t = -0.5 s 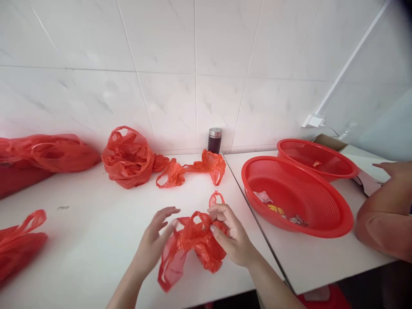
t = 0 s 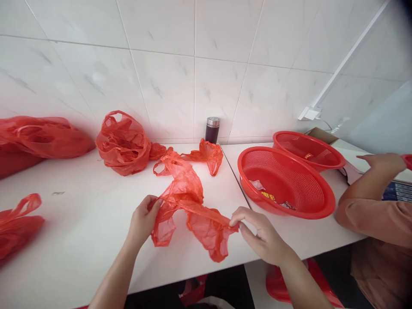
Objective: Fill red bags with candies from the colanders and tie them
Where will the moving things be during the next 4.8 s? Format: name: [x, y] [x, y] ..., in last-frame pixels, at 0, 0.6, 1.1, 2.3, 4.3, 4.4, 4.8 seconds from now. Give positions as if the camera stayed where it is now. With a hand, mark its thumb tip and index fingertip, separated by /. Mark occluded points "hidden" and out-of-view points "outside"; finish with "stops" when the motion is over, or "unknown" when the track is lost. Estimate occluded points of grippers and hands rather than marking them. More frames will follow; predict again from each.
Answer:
red plastic bag: [209, 230] [237, 228] [216, 231] [201, 207] hidden [209, 233] [220, 245]
red plastic bag: [175, 193] [177, 200] [181, 136] [186, 147] stops
pink and dark red candy packets: [257, 185] [257, 185] [257, 185] [257, 185] [258, 169] [261, 162] [208, 221]
left hand: [163, 200]/[163, 206] [167, 183]/[158, 185] [197, 176]/[198, 169] [173, 211]/[180, 212] unknown
right hand: [240, 227]/[233, 230] [289, 210]/[296, 205] [261, 213]/[260, 211] [245, 206]/[230, 208] [254, 170]/[253, 166] [255, 165]/[255, 160] [219, 232]/[200, 217]

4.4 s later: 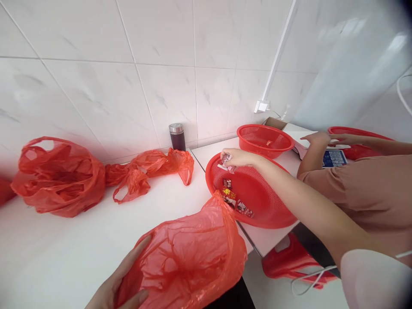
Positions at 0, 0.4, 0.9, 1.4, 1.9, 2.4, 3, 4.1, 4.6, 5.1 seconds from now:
red plastic bag: [187, 256] [196, 269] [184, 258] [185, 257] [184, 263] [184, 257] [185, 256] [180, 259] stops
pink and dark red candy packets: [226, 163] [178, 247] [180, 251] stops
red and yellow candy packets: [229, 195] [229, 195] [229, 195] [228, 187] [176, 246] [180, 246] stops
small red wrapped candy: [227, 183] [227, 183] [227, 183] [227, 183] [227, 183] [223, 183] [219, 169] [201, 231] stops
red and white candy packet: [244, 209] [244, 209] [244, 209] [244, 209] [244, 209] [244, 209] [244, 209] hidden [245, 206] [214, 192]
left hand: [144, 283]/[144, 240] [159, 269]/[153, 227] [154, 278]/[149, 234] [154, 272]/[148, 235] [160, 266]/[150, 228] [159, 274]/[149, 233] [159, 271]/[149, 232] [159, 274]/[149, 234] [162, 273]/[152, 233] [162, 271]/[153, 233]
right hand: [222, 167]/[220, 162] [191, 256]/[168, 245] [210, 178]/[208, 174] [232, 194]/[225, 188] [178, 263]/[163, 235] [220, 183]/[217, 174] [217, 172]/[213, 167] [209, 227]/[197, 236] [244, 209]/[241, 205] [219, 184]/[220, 186]

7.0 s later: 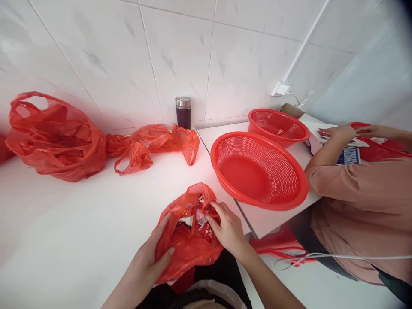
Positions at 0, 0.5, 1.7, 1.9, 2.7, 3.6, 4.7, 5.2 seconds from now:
red plastic bag: [189, 234] [188, 233] [192, 227] [193, 226] [192, 229] [170, 230] [158, 255] [117, 245]
pink and dark red candy packets: hidden hidden hidden hidden hidden [170, 221] [158, 257] hidden
red and yellow candy packets: [186, 215] [187, 216] [186, 222] [188, 224] [191, 231] [179, 224] [177, 238] [163, 238]
red and white candy packet: [207, 230] [207, 230] [207, 231] [206, 231] [209, 234] [203, 213] [202, 245] hidden
left hand: [172, 243]/[171, 213] [173, 243]/[171, 213] [168, 234]/[167, 205] [170, 231]/[173, 203] [168, 232]/[176, 204] [118, 248]/[114, 248] unknown
right hand: [210, 216]/[208, 203] [218, 216]/[210, 204] [214, 217]/[209, 205] [215, 217]/[209, 204] [213, 215]/[210, 204] [220, 184]/[211, 164] [231, 225]/[217, 223] [211, 144]/[203, 155]

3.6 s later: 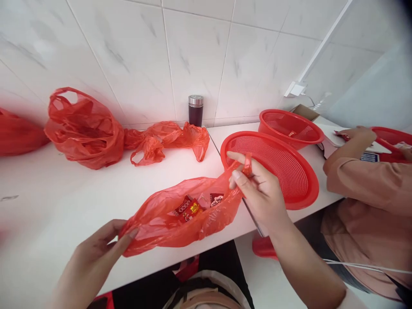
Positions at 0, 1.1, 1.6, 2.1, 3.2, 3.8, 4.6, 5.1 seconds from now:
red plastic bag: [183, 215] [177, 231] [151, 212] [143, 180] [155, 233] [154, 232] [118, 209] [139, 205]
pink and dark red candy packets: [185, 206] [179, 230] hidden hidden hidden hidden hidden hidden
red and yellow candy packets: [192, 210] [195, 217] [188, 209] hidden [161, 224] hidden hidden hidden
red and white candy packet: [216, 200] [215, 227] hidden hidden hidden hidden hidden hidden
right hand: [233, 175]/[225, 157] [243, 210]/[230, 208] [234, 133]/[223, 144] [201, 105]/[207, 126] [174, 217]/[173, 200] [168, 231]/[168, 213] [202, 119]/[206, 122] [105, 123]/[124, 132]

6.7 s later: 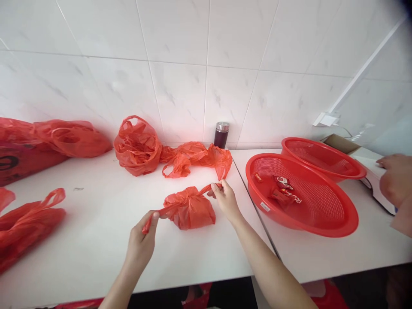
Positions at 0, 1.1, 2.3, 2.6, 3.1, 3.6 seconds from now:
left hand: [157, 214]/[164, 216] [184, 191]/[179, 193] [186, 183]/[186, 182] [185, 180]/[184, 185] [182, 189]/[183, 189] [165, 191]/[169, 200]
right hand: [211, 186]/[214, 191] [211, 195]/[209, 191] [191, 197]/[202, 194] [189, 203]/[201, 197] [201, 192]/[206, 194] [215, 184]/[220, 191]

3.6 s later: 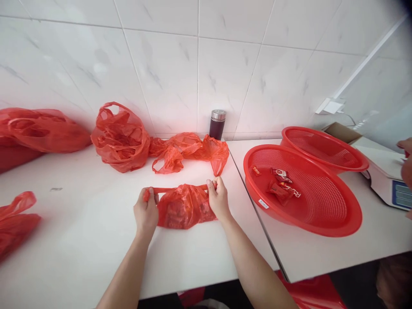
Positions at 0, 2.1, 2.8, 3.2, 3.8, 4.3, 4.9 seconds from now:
red plastic bag: [185, 207] outside outside outside [37, 231] stops
red plastic bag: [216, 153] [216, 153] [216, 153] [216, 153] [216, 153] [224, 198] [206, 216]
right hand: [209, 181]/[215, 189] [189, 197]/[192, 198] [188, 199]/[190, 200] [188, 199]/[190, 201] [200, 177]/[202, 167] [225, 237]/[220, 222] [260, 220]/[253, 221]

